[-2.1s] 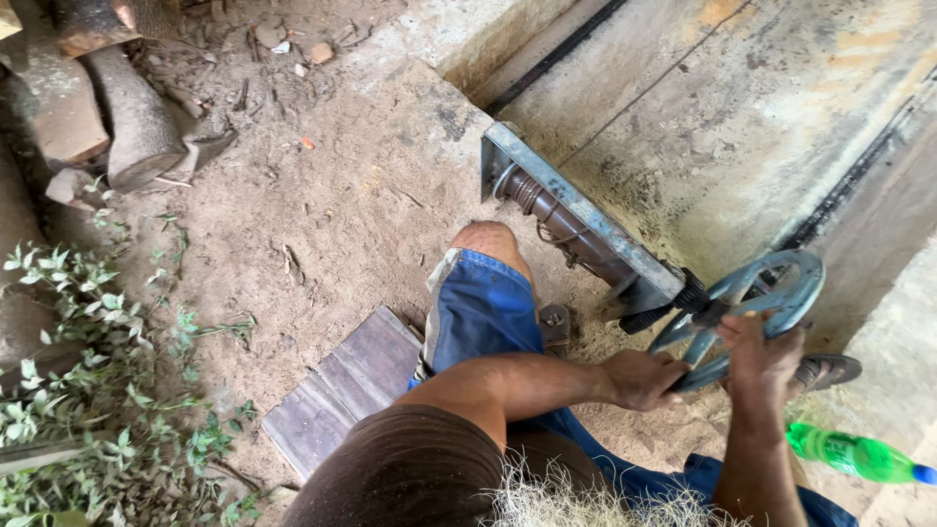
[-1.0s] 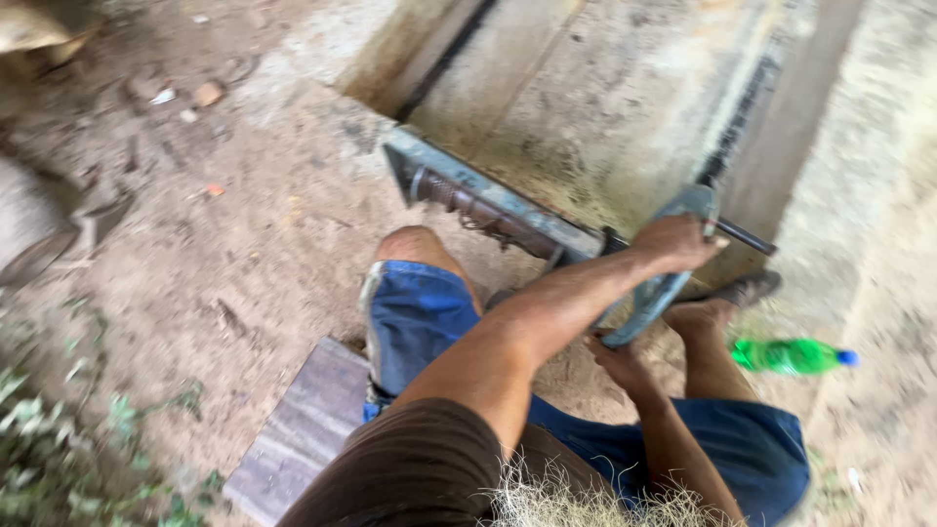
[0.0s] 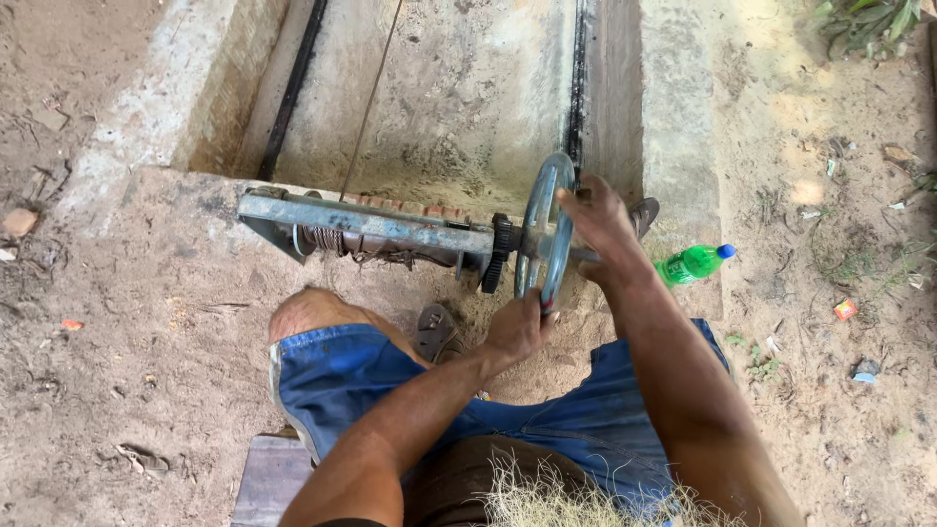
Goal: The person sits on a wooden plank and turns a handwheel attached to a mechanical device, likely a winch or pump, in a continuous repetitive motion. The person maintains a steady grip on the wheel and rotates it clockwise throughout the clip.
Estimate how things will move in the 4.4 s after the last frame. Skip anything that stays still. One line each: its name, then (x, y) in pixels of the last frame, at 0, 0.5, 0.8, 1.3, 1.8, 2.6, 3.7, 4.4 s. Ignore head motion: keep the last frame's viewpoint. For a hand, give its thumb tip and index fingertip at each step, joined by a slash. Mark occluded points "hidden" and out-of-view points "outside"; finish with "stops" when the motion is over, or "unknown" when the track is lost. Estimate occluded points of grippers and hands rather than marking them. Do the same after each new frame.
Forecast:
left hand: (555, 311)/(544, 302) (519, 326)/(524, 311) (525, 261)/(521, 254) (593, 188)/(560, 174) (579, 253)/(558, 239) (525, 336)/(526, 315) (579, 208)/(552, 208) (568, 260)/(546, 250)
right hand: (561, 189)/(575, 189) (551, 231)/(547, 240) (543, 266)/(542, 273) (518, 330)/(519, 309) (587, 244)/(570, 251) (547, 243)/(565, 237) (521, 328)/(526, 296) (580, 189)/(603, 164)

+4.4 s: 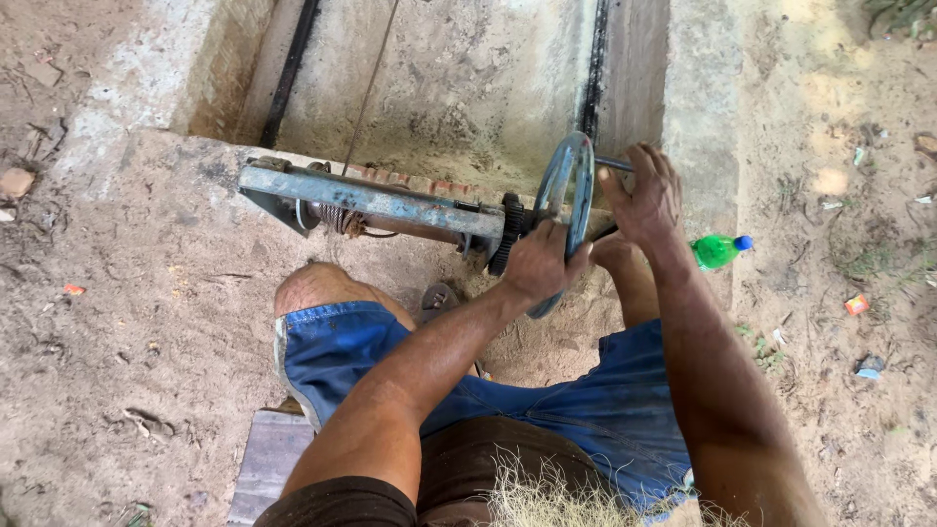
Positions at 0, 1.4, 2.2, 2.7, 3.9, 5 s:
left hand: (586, 246)/(563, 234) (535, 295)/(537, 274) (593, 215)/(571, 212) (561, 308)/(557, 290) (597, 196)/(574, 195) (531, 303)/(533, 290)
right hand: (604, 172)/(630, 145) (594, 264)/(604, 238) (563, 307)/(547, 303) (571, 168)/(567, 177) (542, 317)/(549, 266) (551, 238)/(556, 238)

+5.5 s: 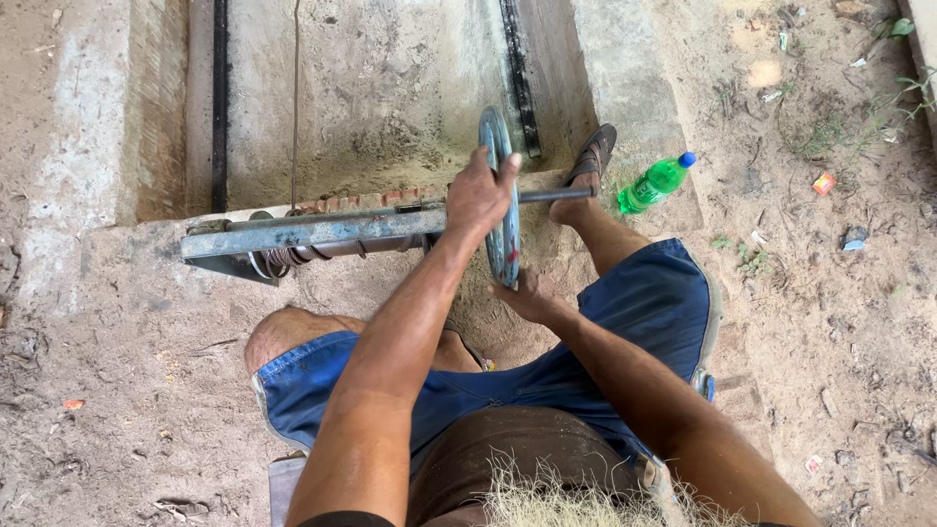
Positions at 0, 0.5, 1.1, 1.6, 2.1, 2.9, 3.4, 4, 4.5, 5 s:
blue metal spoked handwheel: (501, 199) (505, 172) (496, 206) (497, 208) (500, 201) (491, 207) (494, 205) (493, 209) (497, 199) (486, 209)
left hand: (513, 165)/(492, 166) (533, 236)/(505, 215) (516, 299)/(504, 271) (498, 197)/(493, 192) (528, 172)/(510, 172) (531, 282)/(515, 270) (500, 312)/(493, 281) (512, 145)/(499, 150) (527, 174)/(500, 162) (525, 223)/(501, 200)
right hand: (492, 288)/(503, 289) (553, 226)/(546, 222) (494, 193)/(514, 208) (506, 234)/(515, 245) (496, 294)/(499, 279) (500, 158)/(516, 150) (495, 212)/(510, 218) (492, 259)/(502, 242) (506, 289)/(502, 264) (556, 144)/(555, 129)

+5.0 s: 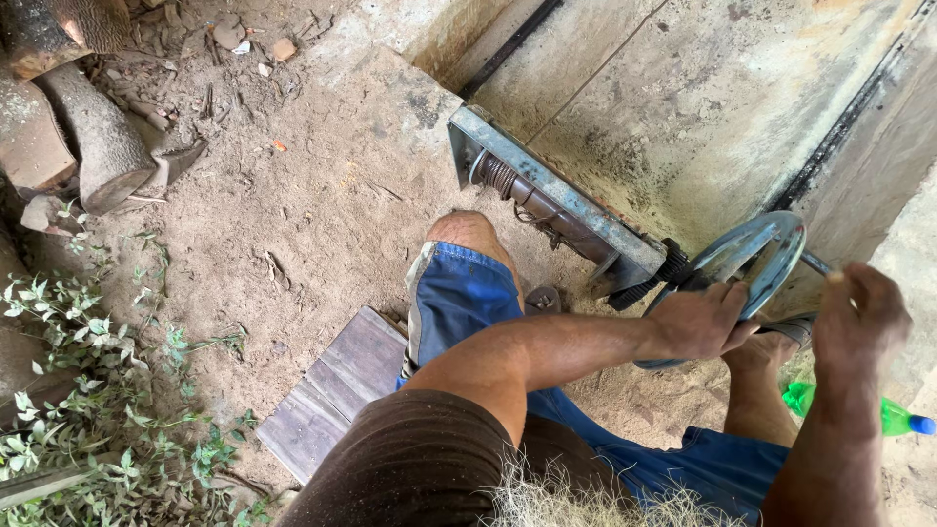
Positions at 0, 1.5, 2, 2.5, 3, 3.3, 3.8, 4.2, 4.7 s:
blue metal spoked handwheel: (723, 288) (723, 281) (732, 284) (730, 250) (735, 302) (729, 298) (709, 317) (701, 266) (716, 296)
left hand: (754, 328)/(740, 293) (797, 279)/(768, 261) (718, 366)/(714, 338) (652, 354)/(653, 330) (628, 272)/(625, 248) (533, 123)/(537, 128) outside outside outside
right hand: (837, 291)/(846, 280) (653, 356)/(675, 353) (792, 292)/(801, 291) (727, 302)/(747, 303) (736, 304)/(756, 309) (728, 300)/(750, 305) (714, 308)/(729, 312) (727, 289)/(749, 280) (718, 299)/(737, 303)

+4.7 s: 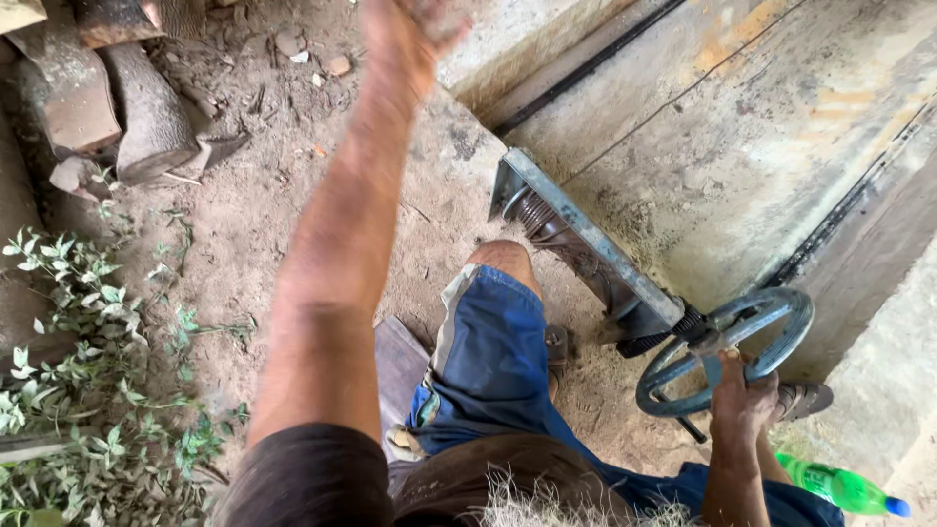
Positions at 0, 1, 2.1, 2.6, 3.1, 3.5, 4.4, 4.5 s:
left hand: outside (762, 276)/(746, 262) (788, 357)/(760, 337) (767, 391)/(748, 365) (745, 408)/(740, 371) (732, 422)/(731, 388) (822, 305)/(790, 292) (845, 312)/(802, 297)
right hand: (727, 354)/(744, 360) (730, 358)/(743, 364) (712, 405)/(717, 384) (820, 324)/(849, 320) (787, 310)/(793, 309) (779, 322)/(789, 312) (750, 339)/(795, 342) (743, 342)/(791, 344)

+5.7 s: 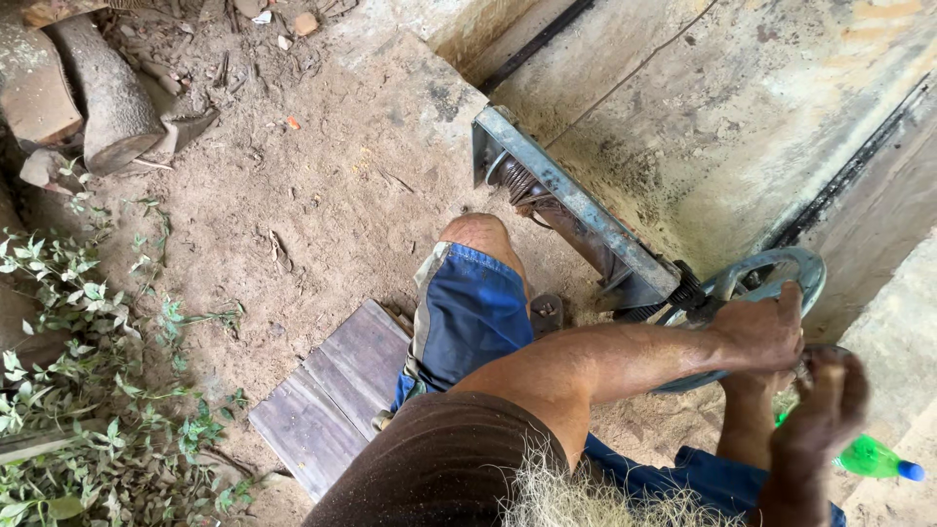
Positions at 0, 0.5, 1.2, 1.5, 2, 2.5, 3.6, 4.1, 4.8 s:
blue metal spoked handwheel: (738, 319) (729, 318) (727, 301) (741, 303) (749, 317) (734, 317) (723, 306) (725, 314) (714, 316)
left hand: (798, 330)/(784, 290) (774, 354)/(768, 300) (741, 356)/(751, 307) (720, 373)/(741, 327) (710, 302)/(705, 283) (795, 303)/(769, 270) (685, 377)/(686, 339) (622, 358)/(619, 348) (792, 277)/(747, 271)
right hand: (829, 369)/(849, 352) (803, 269)/(844, 268) (768, 273)/(800, 263) (767, 292)/(817, 279) (745, 327)/(803, 323) (675, 364)/(718, 355) (755, 265)/(758, 270) (724, 309)/(731, 310) (643, 359)/(638, 375)

